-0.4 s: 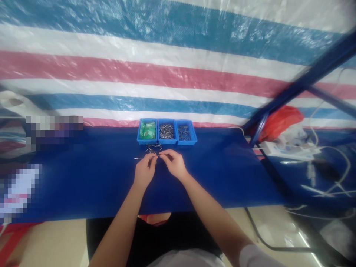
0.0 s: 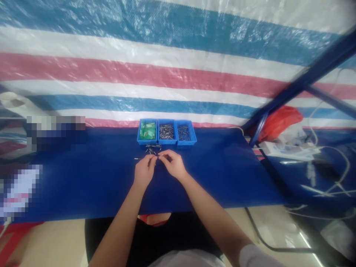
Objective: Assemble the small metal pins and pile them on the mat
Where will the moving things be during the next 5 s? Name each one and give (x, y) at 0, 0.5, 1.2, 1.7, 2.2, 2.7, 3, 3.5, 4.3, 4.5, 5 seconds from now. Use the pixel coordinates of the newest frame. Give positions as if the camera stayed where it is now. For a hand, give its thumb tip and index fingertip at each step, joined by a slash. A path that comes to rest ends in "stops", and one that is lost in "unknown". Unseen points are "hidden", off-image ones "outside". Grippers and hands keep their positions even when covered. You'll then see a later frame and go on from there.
right hand: (159, 157)/(158, 155) (158, 158)/(156, 156) (159, 156)/(159, 155) (160, 155)/(160, 159) (158, 157)/(158, 159) (161, 154)/(162, 163) (161, 154)/(161, 158) (162, 154)/(163, 156) (162, 154)/(160, 150) (161, 159)/(154, 154) (164, 156)/(159, 156)

